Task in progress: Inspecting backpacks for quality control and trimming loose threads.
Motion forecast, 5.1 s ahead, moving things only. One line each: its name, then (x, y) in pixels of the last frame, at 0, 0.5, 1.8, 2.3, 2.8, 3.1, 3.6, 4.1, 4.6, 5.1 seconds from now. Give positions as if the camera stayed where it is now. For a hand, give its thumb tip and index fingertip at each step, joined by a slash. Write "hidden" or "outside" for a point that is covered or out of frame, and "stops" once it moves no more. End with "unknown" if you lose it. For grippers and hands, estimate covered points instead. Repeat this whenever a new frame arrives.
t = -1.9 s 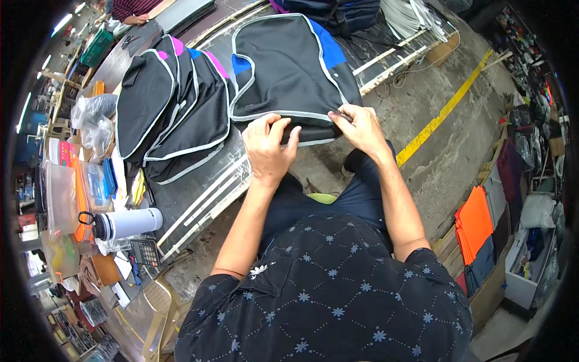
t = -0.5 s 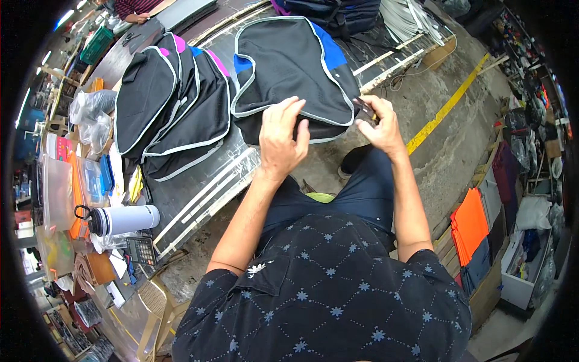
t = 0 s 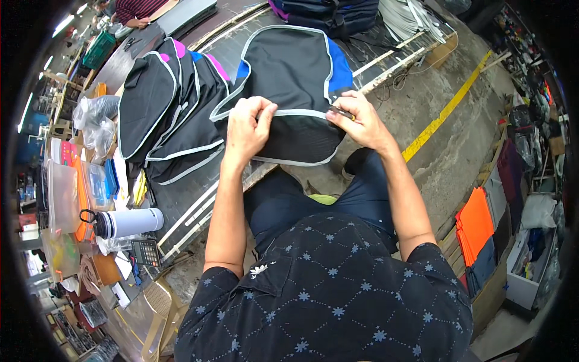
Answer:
small metal thread snips: (342, 111) (337, 113) (309, 121) (310, 121) (312, 100) (313, 105) (319, 109) (325, 120) (300, 119) (313, 107)
left hand: (273, 106)/(268, 110) (292, 126)/(288, 118) (301, 133)/(298, 130) (300, 133)/(297, 129) (291, 129)/(288, 125) (296, 125)/(287, 117) (291, 133)/(289, 134) (291, 136)/(289, 131) (292, 136)/(290, 132) (276, 124)/(275, 121)
right hand: (328, 114)/(334, 115) (325, 116)/(325, 120) (316, 128)/(313, 116) (316, 129)/(313, 118) (301, 110)/(304, 113) (304, 114)/(302, 118) (306, 114)/(306, 117) (313, 124)/(314, 112) (303, 125)/(306, 119) (306, 115)/(313, 120)

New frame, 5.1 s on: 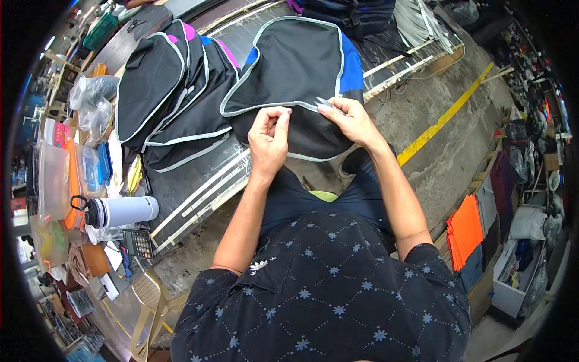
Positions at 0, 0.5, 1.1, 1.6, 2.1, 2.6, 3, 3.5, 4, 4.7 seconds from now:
black and blue backpack with grey piping: (295, 84) (294, 85) (294, 85) (296, 85) (295, 85) (295, 85) (297, 85) (300, 74) (296, 72) (292, 73)
small metal thread snips: (326, 103) (328, 105) (347, 107) (322, 127) (321, 126) (346, 112) (347, 106) (373, 100) (334, 61) (330, 76)
left hand: (288, 116)/(287, 114) (310, 120)/(307, 114) (305, 132)/(303, 131) (306, 133)/(304, 134) (305, 132)/(303, 133) (209, 114)/(220, 115) (284, 104)/(279, 84) (278, 77)/(279, 69) (265, 75)/(266, 66) (322, 136)/(325, 128)
right hand: (318, 110)/(324, 116) (319, 110)/(321, 117) (334, 106)/(342, 92) (321, 132)/(323, 124) (321, 132)/(322, 123) (328, 116)/(335, 119) (335, 109)/(337, 111) (358, 100)/(361, 98) (326, 71)/(330, 68) (322, 80)/(328, 78)

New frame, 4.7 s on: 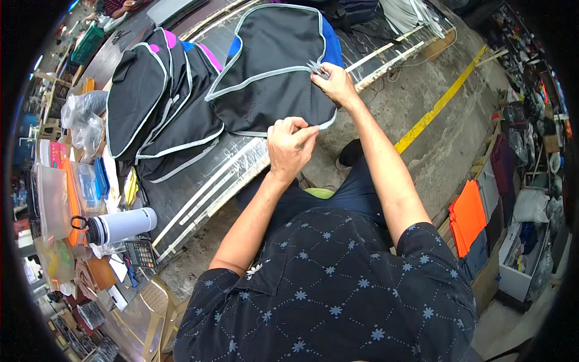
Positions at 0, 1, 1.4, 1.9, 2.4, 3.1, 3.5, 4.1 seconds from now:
small metal thread snips: (318, 70) (348, 151) (325, 153) (318, 149) (317, 149) (317, 150) (316, 149) (341, 152)
left hand: (313, 134)/(315, 126) (297, 142)/(298, 136) (297, 145)/(297, 141) (298, 142)/(297, 139) (297, 140)/(297, 140) (297, 142)/(297, 141) (298, 143)/(296, 142) (220, 113)/(200, 111)
right hand: (310, 75)/(317, 72) (333, 148)/(340, 133) (315, 153)/(319, 147) (312, 150)/(317, 145) (310, 151)/(316, 146) (309, 150)/(315, 146) (310, 149)/(315, 146) (323, 151)/(333, 139)

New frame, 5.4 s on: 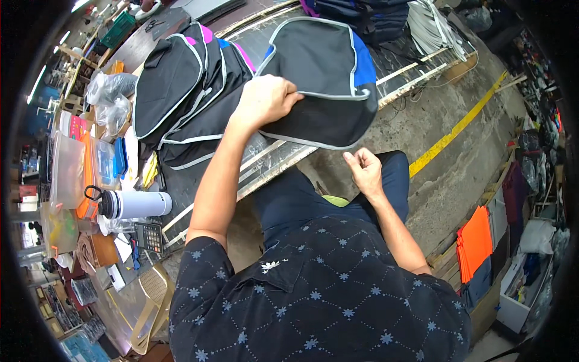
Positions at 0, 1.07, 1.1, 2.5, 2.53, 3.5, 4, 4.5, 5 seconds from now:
black and blue backpack with grey piping: (315, 83) (257, 29) (258, 31) (277, 78) (276, 79) (285, 83) stops
small metal thread snips: (359, 161) (367, 80) (365, 81) (345, 139) (345, 143) (348, 157) (337, 156) (334, 155) (330, 158)
left hand: (299, 97)/(286, 96) (258, 64)/(276, 66) (260, 65)/(278, 66) (327, 148)/(323, 145) (327, 159)/(323, 156) (325, 151)/(328, 139) (324, 156)/(325, 151) (323, 158)/(325, 154) (314, 161)/(315, 157)
right hand: (345, 154)/(358, 164) (333, 67)/(340, 62) (332, 69)/(339, 64) (333, 134)/(332, 133) (335, 139)/(333, 138) (338, 156)/(343, 147) (331, 158)/(339, 148) (329, 156)/(336, 149) (324, 159)/(332, 152)

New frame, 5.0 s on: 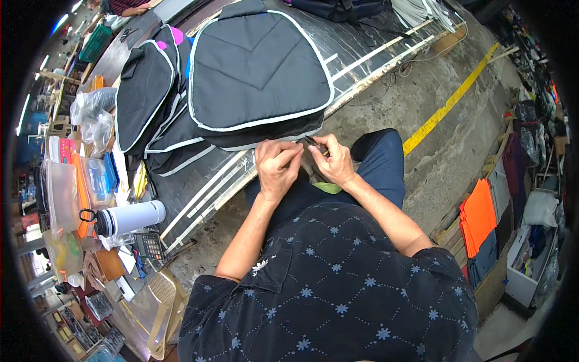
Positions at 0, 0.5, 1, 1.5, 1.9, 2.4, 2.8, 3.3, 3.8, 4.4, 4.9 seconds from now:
black and blue backpack with grey piping: (261, 76) (261, 76) (261, 76) (258, 75) (261, 75) (262, 74) (265, 76) (267, 75) (294, 62) stops
small metal thread snips: (317, 145) (309, 146) (309, 145) (329, 109) (332, 111) (336, 111) (345, 114) (349, 103) (366, 103) (359, 109) (356, 120)
left hand: (299, 151)/(299, 147) (299, 152)/(299, 149) (300, 153)/(297, 156) (298, 114)/(298, 105) (315, 112)/(316, 102) (304, 107)/(303, 107) (304, 108)/(305, 111) (301, 122)/(299, 108) (308, 101)/(313, 99) (327, 118)/(326, 110) (323, 126)/(321, 123)
right hand: (311, 147)/(318, 138) (305, 147)/(309, 138) (305, 147)/(310, 138) (317, 108)/(316, 116) (321, 111)/(316, 113) (325, 112)/(321, 116) (334, 112)/(341, 109) (330, 102)/(342, 101) (354, 94)/(359, 96) (345, 108)/(352, 100) (348, 121)/(351, 110)

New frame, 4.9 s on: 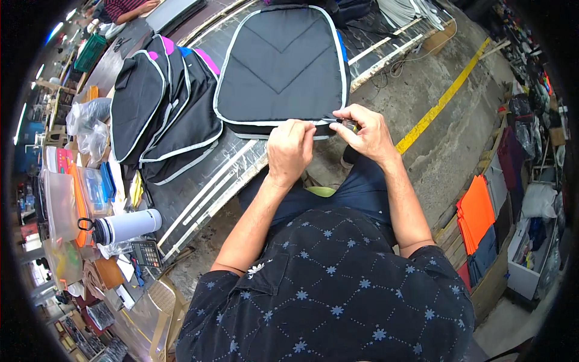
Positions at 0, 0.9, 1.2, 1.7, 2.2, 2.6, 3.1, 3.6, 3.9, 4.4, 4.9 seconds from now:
small metal thread snips: (344, 123) (331, 130) (333, 128) (333, 130) (326, 134) (323, 135) (322, 134) (315, 133) (314, 131) (351, 120) (347, 123)
left hand: (311, 130)/(309, 127) (310, 128)/(307, 127) (304, 128)/(302, 126) (310, 122)/(306, 115) (303, 131)/(302, 129) (305, 132)/(303, 130) (301, 132)/(299, 130) (302, 133)/(299, 131) (302, 133)/(299, 132) (302, 128)/(301, 124) (313, 133)/(310, 132)
right hand: (336, 124)/(339, 113) (327, 131)/(330, 125) (327, 130)/(332, 124) (327, 131)/(331, 124) (322, 136)/(326, 128) (318, 135)/(323, 130) (318, 134)/(323, 130) (313, 136)/(318, 131) (314, 136)/(319, 132) (327, 115)/(339, 125) (323, 120)/(333, 125)

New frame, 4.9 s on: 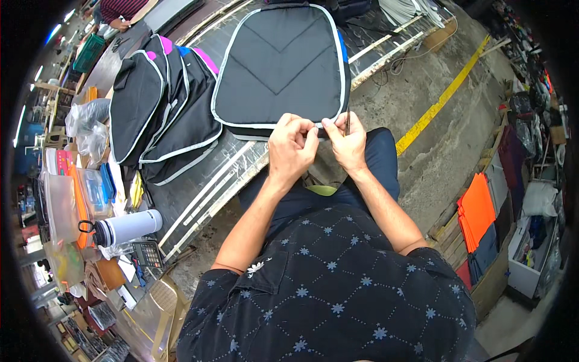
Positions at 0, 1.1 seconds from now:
left hand: (314, 132)/(311, 131) (334, 116)/(329, 109)
right hand: (324, 119)/(335, 124) (340, 113)/(336, 117)

